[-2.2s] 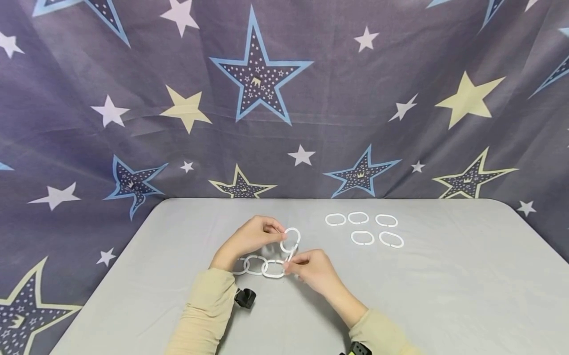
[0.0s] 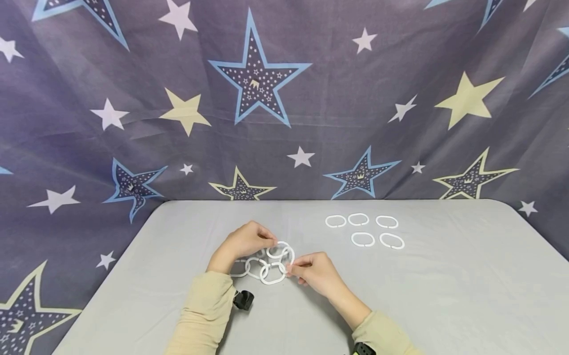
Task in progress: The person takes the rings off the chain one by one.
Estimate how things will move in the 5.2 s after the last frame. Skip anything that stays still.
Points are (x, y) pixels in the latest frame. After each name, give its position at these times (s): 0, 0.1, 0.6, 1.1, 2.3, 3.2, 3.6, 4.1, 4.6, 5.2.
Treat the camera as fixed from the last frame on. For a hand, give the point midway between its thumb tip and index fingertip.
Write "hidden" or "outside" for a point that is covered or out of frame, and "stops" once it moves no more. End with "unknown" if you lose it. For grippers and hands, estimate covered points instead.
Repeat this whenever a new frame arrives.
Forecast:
white plastic C-ring: (278, 250) (278, 251) (279, 252) (277, 252) (288, 229) (301, 229) (303, 223) (303, 223) (308, 224) (309, 224)
chain of white plastic rings: (257, 269) (257, 269) (257, 270) (257, 270) (261, 271) (265, 273) (267, 273) (267, 274) stops
left hand: (271, 242) (271, 242) (272, 243) (271, 243) (280, 220) (294, 220) (298, 215) (298, 217) stops

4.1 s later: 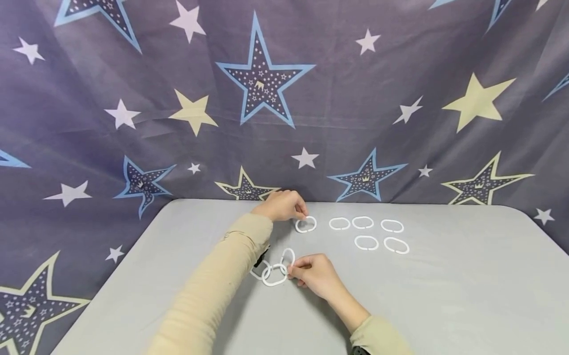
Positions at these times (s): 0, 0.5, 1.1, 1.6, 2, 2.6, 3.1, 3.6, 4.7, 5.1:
left hand: (301, 218) (304, 218) (306, 218) (302, 215) (292, 217) (276, 234) (266, 248) (256, 268) stops

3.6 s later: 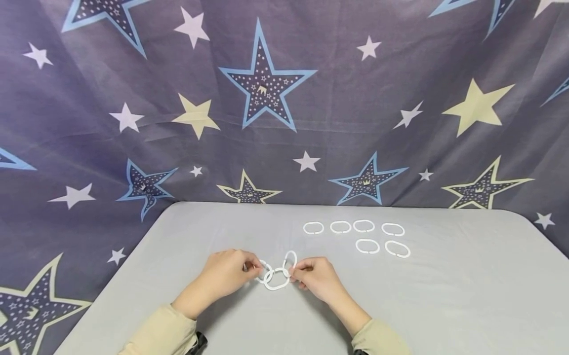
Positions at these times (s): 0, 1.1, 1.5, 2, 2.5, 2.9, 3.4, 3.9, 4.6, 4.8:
right hand: (285, 272) (284, 271) (283, 271) (284, 271) (283, 271) (283, 268) (284, 265) (284, 265) (285, 262) (290, 257)

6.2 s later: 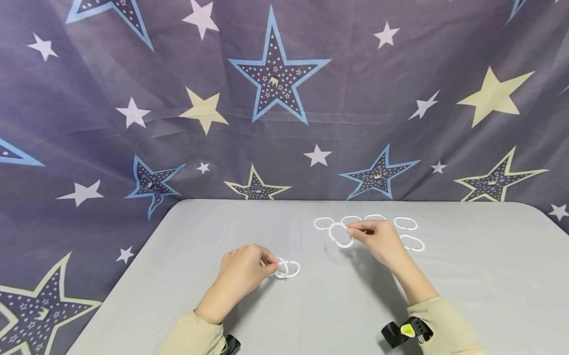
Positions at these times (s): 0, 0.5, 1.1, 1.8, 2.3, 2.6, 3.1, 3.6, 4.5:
white plastic C-ring: (340, 235) (352, 230) (351, 238) (353, 237) stops
right hand: (342, 228) (354, 224) (351, 230) (348, 228) (348, 229) (348, 231) (348, 230) (347, 229) (334, 245)

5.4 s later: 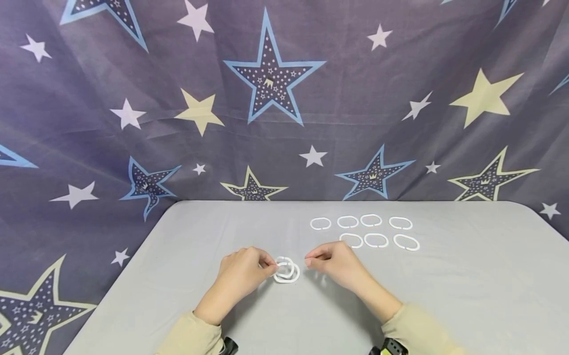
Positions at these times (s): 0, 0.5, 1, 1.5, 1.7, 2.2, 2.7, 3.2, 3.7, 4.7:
right hand: (300, 260) (290, 266) stops

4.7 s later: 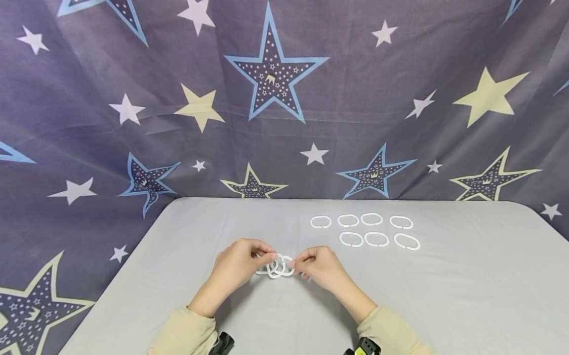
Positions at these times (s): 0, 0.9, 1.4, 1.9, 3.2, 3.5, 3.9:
left hand: (271, 255) (269, 258) (266, 263) (267, 263) (267, 261) (262, 265) (263, 270)

